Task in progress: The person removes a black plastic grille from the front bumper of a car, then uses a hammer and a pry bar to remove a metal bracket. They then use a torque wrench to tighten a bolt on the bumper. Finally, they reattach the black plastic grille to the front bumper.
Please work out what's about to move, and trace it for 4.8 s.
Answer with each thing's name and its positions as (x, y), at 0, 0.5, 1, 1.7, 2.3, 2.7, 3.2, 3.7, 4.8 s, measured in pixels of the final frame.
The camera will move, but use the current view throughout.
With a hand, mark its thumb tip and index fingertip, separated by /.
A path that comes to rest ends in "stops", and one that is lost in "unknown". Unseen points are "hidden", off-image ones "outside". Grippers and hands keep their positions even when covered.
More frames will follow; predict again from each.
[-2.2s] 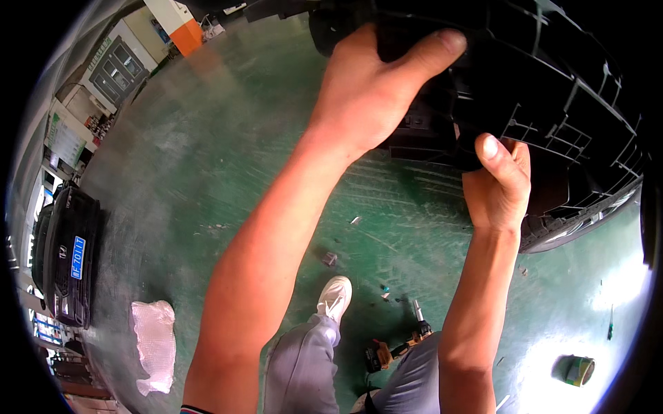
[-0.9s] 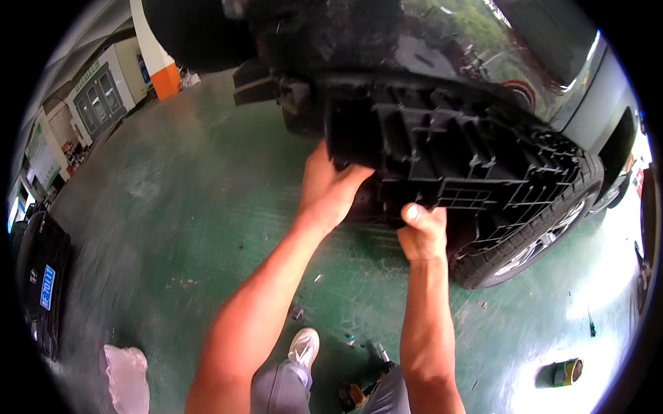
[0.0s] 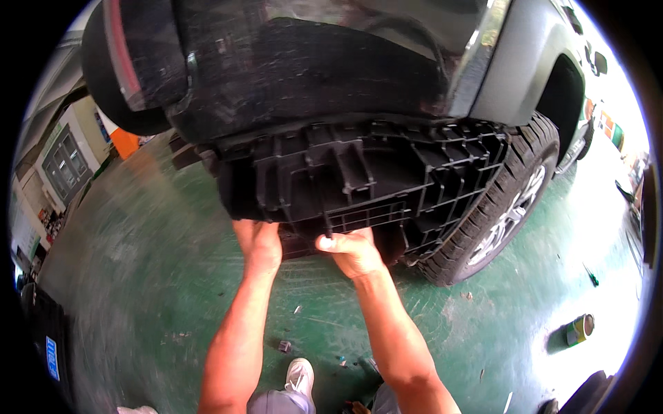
black plastic ribbed bumper bracket: (363, 181) (366, 183) (364, 176) (365, 176) (360, 177) (337, 166) (335, 176) (337, 195) (373, 179)
left hand: (280, 205)/(266, 180) (287, 200)/(278, 183) (297, 201)/(274, 183) (264, 195)/(264, 179) (255, 192)/(256, 177) (233, 191)/(233, 174) (233, 201)/(232, 183) (252, 211)/(241, 191) (238, 202)/(232, 184)
right hand: (319, 242)/(322, 202) (323, 237)/(326, 200) (337, 223)/(331, 219) (303, 224)/(296, 221) (302, 231)/(309, 209) (368, 294)/(387, 267) (599, 262)/(582, 239) (534, 164)/(503, 164) (468, 188)/(492, 169)

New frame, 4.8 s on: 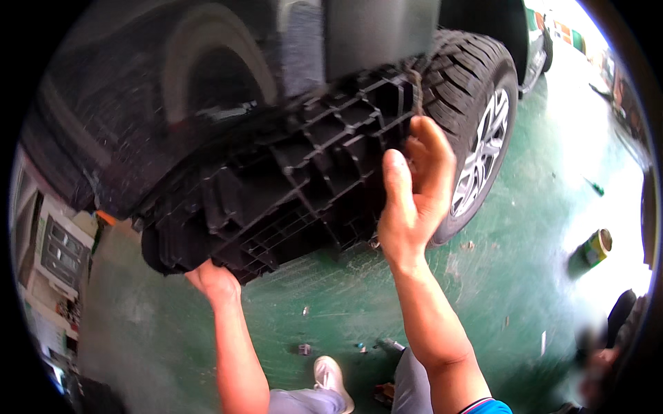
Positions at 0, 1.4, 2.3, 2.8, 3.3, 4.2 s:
black plastic ribbed bumper bracket: (290, 181) (285, 185) (280, 177) (274, 176) (276, 177) (302, 283)
left hand: (192, 244)/(184, 227) (200, 239)/(195, 222) (188, 241)/(184, 222) (182, 244)/(180, 223) (190, 235)/(189, 216) (243, 311)/(229, 288)
right hand: (394, 154)/(420, 120) (410, 106)/(391, 100) (421, 71)/(386, 70) (405, 82)/(364, 70) (383, 111)/(371, 98) (456, 222)/(440, 206)

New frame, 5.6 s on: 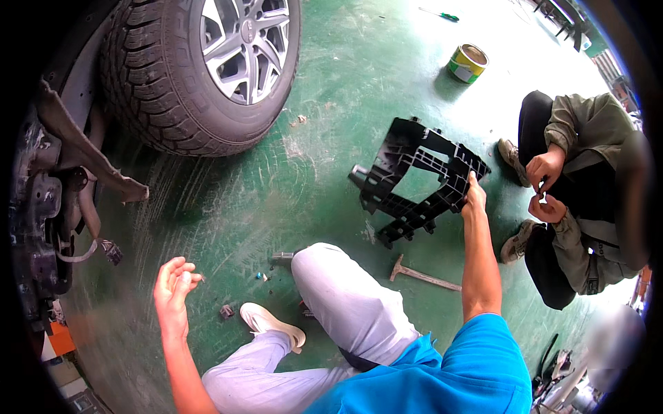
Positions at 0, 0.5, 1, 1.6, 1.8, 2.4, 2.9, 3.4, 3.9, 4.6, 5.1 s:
black plastic ribbed bumper bracket: (420, 178) (437, 162) (445, 157) stops
metal hammer: (422, 276) (422, 276) (414, 267) (330, 139) (326, 135) (273, 104) (246, 149) (200, 92) (179, 115) (88, 164) (79, 216)
gray-brown felt wheel liner flap: (88, 150) (88, 150) (88, 150) (96, 115) (82, 130) (74, 167) (67, 180) (81, 175) (93, 147) (128, 92) (124, 161)
left hand: (185, 272)/(183, 259) (181, 293)/(181, 285) (191, 282)/(184, 269) (125, 115)/(67, 104) (118, 119)/(65, 113) (128, 96)/(82, 100) (121, 100)/(79, 105) (125, 101)/(85, 110) (132, 101)/(91, 102) (135, 108)/(108, 92) (135, 156)/(113, 125)
right hand: (471, 171)/(463, 176) (481, 196)/(469, 195) (421, 273)/(422, 265) (352, 157)/(353, 144) (342, 148)/(345, 136) (283, 111)/(273, 104) (264, 151)/(253, 147) (209, 89)/(200, 104) (175, 124)/(175, 146) (84, 152)/(86, 186) (62, 211)/(70, 243)

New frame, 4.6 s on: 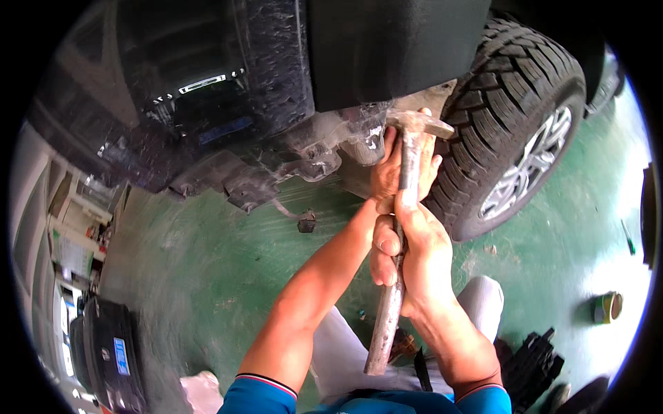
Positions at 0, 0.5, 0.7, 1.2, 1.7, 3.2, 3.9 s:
metal hammer: (402, 223) (360, 246) (383, 248) (358, 236) (355, 241) (422, 268) (449, 247)
gray-brown felt wheel liner flap: (420, 119) (377, 166) (359, 164) (353, 161) (355, 163) (332, 144) (342, 160)
left hand: (430, 161)/(425, 125) (403, 205)/(409, 161) (387, 204)/(396, 158) (385, 200)/(397, 151) (386, 202)/(399, 152) (386, 204)/(391, 158) (399, 207)/(402, 168)
right hand: (402, 200)/(374, 220) (351, 238)/(332, 265) (377, 241)/(353, 268) (351, 229)/(332, 266) (344, 235)/(330, 266) (416, 295)/(410, 302) (468, 263)/(446, 263)

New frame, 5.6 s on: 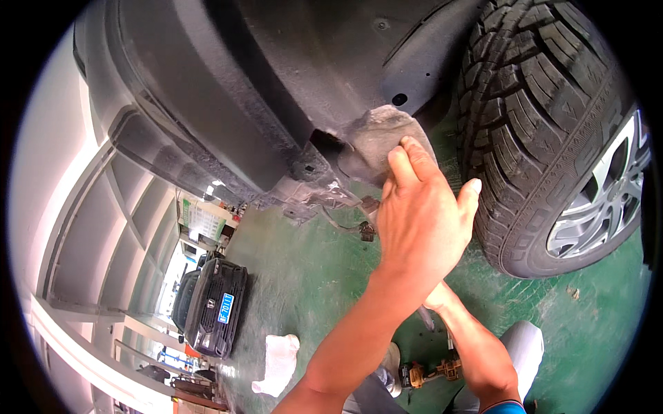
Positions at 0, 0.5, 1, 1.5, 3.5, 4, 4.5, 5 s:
metal hammer: (373, 212) (380, 211) (356, 197) (354, 204) (406, 230) (441, 274) (411, 288) (418, 288)
gray-brown felt wheel liner flap: (383, 145) (389, 141) (381, 145) (377, 157) (428, 149) (433, 169) (434, 184) (434, 184)
left hand: (468, 185)/(405, 145) (467, 187)/(405, 148) (476, 188)/(412, 147) (462, 191)/(408, 154) (496, 188)/(430, 141) (483, 221)/(432, 171) (373, 265)/(362, 244) (321, 214)/(335, 200)
right hand: (396, 269)/(395, 278) (387, 226)/(380, 226) (371, 199)/(401, 170) (359, 210)/(390, 175) (384, 254)/(381, 250) (421, 295)/(421, 291) (395, 297)/(393, 291) (403, 299)/(402, 290)

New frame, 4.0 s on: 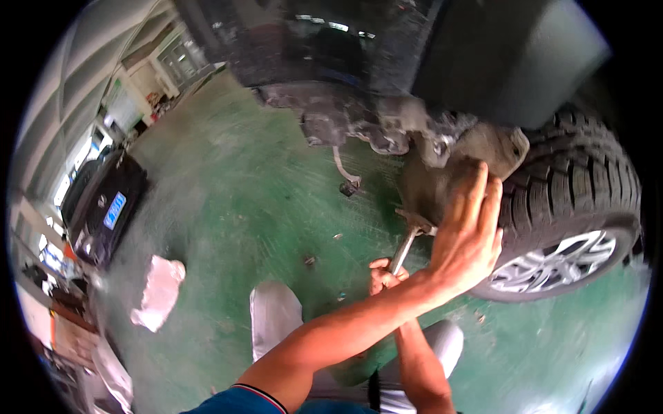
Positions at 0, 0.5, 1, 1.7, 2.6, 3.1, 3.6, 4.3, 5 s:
metal hammer: (400, 257) (367, 260) (372, 263) (376, 203) (375, 205) (362, 212) (366, 217) (359, 233) (343, 212)
gray cable with black connector: (349, 186) (349, 186) (349, 186) (349, 186) (349, 186) (349, 186) (349, 186) (349, 186) (350, 152)
left hand: (497, 232)/(494, 180) (367, 226)/(362, 200) (336, 149)/(354, 143) (341, 167)/(352, 148) (293, 156)/(304, 142) (279, 153)/(289, 141) (270, 143)/(278, 130) (309, 135)/(327, 133) (352, 155)/(350, 151)
right hand: (375, 270)/(373, 266) (349, 264)/(348, 257) (355, 268)/(354, 260) (365, 192)/(365, 197) (364, 198)/(364, 200) (351, 203)/(352, 204) (359, 203)/(359, 202) (336, 232)/(339, 234) (328, 211)/(333, 212)

